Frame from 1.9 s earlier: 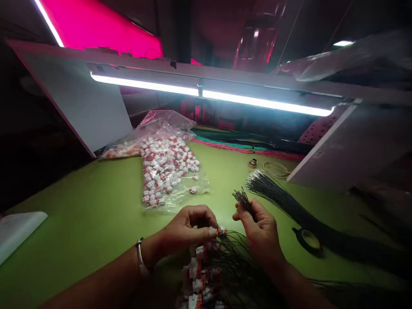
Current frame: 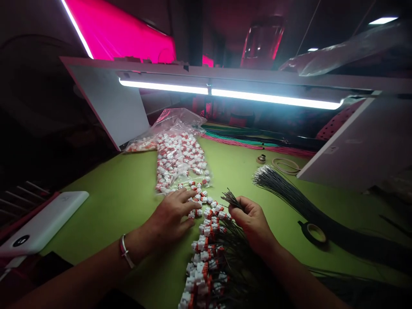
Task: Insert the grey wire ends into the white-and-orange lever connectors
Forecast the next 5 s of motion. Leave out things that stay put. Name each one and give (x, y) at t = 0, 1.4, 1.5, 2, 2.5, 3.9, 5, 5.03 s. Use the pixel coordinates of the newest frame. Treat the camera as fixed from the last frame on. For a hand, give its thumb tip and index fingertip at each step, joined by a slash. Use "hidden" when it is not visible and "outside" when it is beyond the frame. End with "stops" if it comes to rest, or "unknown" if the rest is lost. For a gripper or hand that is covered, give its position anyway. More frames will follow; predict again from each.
bunch of grey wires: (234, 203) (234, 212) (234, 212) (234, 215) (232, 216) (229, 222) (228, 208) (229, 208)
handful of white-and-orange connectors: (192, 201) (192, 192) stops
white-and-orange lever connector: hidden (210, 213) (209, 211) (212, 213) (214, 216) (215, 223) hidden hidden
left hand: (192, 217)/(202, 208) (215, 214)/(213, 208) (213, 211)/(212, 203) (214, 206)/(215, 212) (214, 213)/(217, 219) (221, 223)/(218, 230) (204, 206)/(205, 212) (205, 205)/(207, 210)
right hand: (228, 208)/(233, 213) (223, 215)/(228, 225) (223, 216)/(227, 224) (222, 218)/(225, 225) (221, 220)/(226, 227) (223, 226)/(226, 236) (223, 214)/(223, 217) (224, 214)/(224, 217)

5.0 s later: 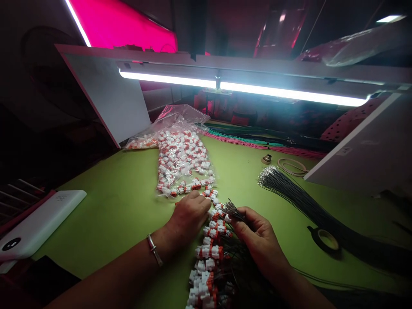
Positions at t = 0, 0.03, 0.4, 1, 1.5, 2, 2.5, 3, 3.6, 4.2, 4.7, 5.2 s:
bunch of grey wires: (236, 213) (237, 212) (243, 216) (242, 226) (240, 228) (237, 227) (235, 231) (239, 210) (239, 215) (238, 222) (237, 226) (235, 227)
white-and-orange lever connector: hidden hidden (213, 216) (220, 225) (221, 227) (222, 227) (221, 229) hidden hidden hidden hidden hidden
white-and-orange lever connector: hidden hidden hidden hidden hidden hidden (180, 206) (178, 204) (181, 219) (218, 223) (219, 223) (220, 226)
left hand: (209, 208)/(209, 215) (209, 208)/(212, 213) (219, 215)/(215, 210) (222, 217)/(221, 226) (222, 220)/(218, 228) (225, 228)/(220, 230) (228, 232)/(220, 236) (190, 207)/(184, 207) (177, 220)/(177, 219) (217, 218)/(216, 214) (220, 222)/(218, 218) (221, 234)/(216, 225)
right hand: (231, 220)/(230, 222) (232, 219)/(231, 222) (233, 219)/(237, 227) (231, 230)/(234, 238) (231, 233)/(235, 242) (228, 232)/(232, 242) (228, 235)/(232, 247) (234, 215)/(234, 218) (232, 220)/(235, 226) (228, 227)/(232, 234) (226, 231)/(232, 240) (224, 232)/(226, 237)

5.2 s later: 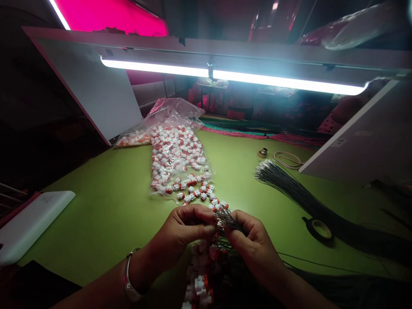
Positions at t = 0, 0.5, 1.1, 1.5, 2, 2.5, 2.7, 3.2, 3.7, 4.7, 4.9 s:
bunch of grey wires: (231, 222) (229, 224) (230, 226) (239, 207) (232, 211) (237, 217) (237, 221) (235, 228) (233, 236) (231, 235) (231, 232)
white-and-orange lever connector: hidden hidden hidden hidden (184, 206) (213, 221) (211, 222) (213, 227) stops
left hand: (217, 231)/(211, 221) (219, 233)/(213, 225) (222, 237)/(213, 233) (209, 224)/(209, 220) (188, 209)/(190, 208) (215, 224)/(217, 215) (214, 223)/(215, 216) (216, 229)/(214, 225) (219, 230)/(216, 226) (221, 236)/(216, 236) (218, 229)/(212, 230)
right hand: (220, 228)/(222, 233) (222, 229)/(227, 238) (224, 234)/(227, 240) (234, 211)/(235, 219) (227, 217)/(227, 221) (226, 220)/(231, 232) (226, 225)/(232, 237) (228, 238)/(233, 244) (230, 247)/(231, 249) (227, 244)/(228, 250) (226, 240)/(226, 247)

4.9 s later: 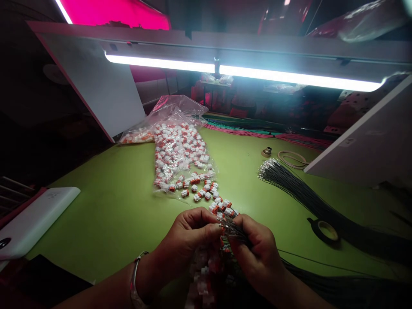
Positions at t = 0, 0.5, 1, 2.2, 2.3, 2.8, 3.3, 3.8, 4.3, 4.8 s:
bunch of grey wires: (236, 231) (247, 205) (237, 210) (238, 221) (238, 221) (240, 222) (240, 222) (236, 221) (235, 222) (234, 224)
white-and-orange lever connector: (220, 226) (218, 236) hidden hidden hidden hidden hidden hidden hidden hidden
white-and-orange lever connector: hidden hidden (195, 198) (219, 224) (220, 225) (222, 229) stops
left hand: (223, 228)/(216, 228) (224, 235)/(220, 232) (197, 203)/(197, 198) (226, 229)/(226, 225) (226, 229)/(224, 225) (225, 227)/(228, 225) (223, 224)/(223, 225) (227, 234)/(227, 231) stops
right hand: (230, 239)/(231, 246) (242, 211)/(241, 222) (233, 215)/(231, 220) (230, 224)/(234, 231) (229, 227)/(234, 232) (232, 226)/(237, 237) (233, 224)/(239, 237) (227, 223)/(229, 235) (229, 227)/(234, 241) (229, 229)/(232, 241)

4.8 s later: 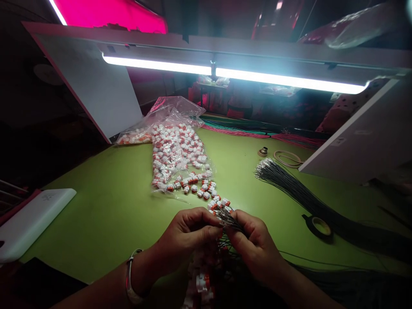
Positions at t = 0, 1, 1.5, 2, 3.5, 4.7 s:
bunch of grey wires: (231, 221) (238, 207) (243, 206) (247, 205) (242, 220) (235, 224)
white-and-orange lever connector: hidden (193, 206) (203, 203) (216, 199) (219, 221) (221, 222)
left hand: (223, 231)/(222, 229) (195, 207)/(194, 208) unknown
right hand: (226, 226)/(230, 238) (230, 211)/(232, 215) unknown

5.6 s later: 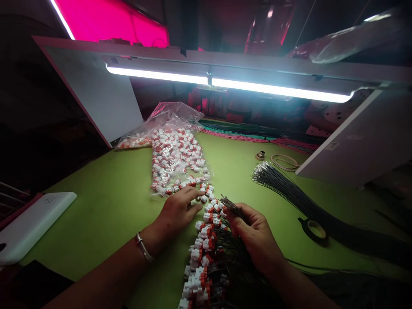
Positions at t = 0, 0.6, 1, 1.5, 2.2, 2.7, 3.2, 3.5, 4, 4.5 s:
bunch of grey wires: (234, 209) (233, 208) (231, 215) (232, 218) (229, 219) (232, 222) (230, 228) (229, 226) (227, 224) (227, 222)
white-and-orange lever connector: (203, 198) (204, 203) (210, 214) (215, 220) (214, 221) (215, 223) (214, 225) (214, 224) (215, 224) (214, 220)
left hand: (202, 203)/(208, 196) (208, 204)/(205, 199) (211, 212)/(210, 209) (217, 223)/(214, 216) (215, 221)/(211, 218) (216, 223)/(212, 219) (217, 226)/(210, 222) stops
right hand: (226, 211)/(228, 221) (227, 213)/(231, 220) (223, 221)/(225, 228) (223, 226)/(226, 234) (222, 224)/(226, 237) (223, 224)/(227, 236) (225, 235)/(228, 242) (223, 228)/(225, 239) (224, 228)/(223, 239) (223, 225)/(223, 237)

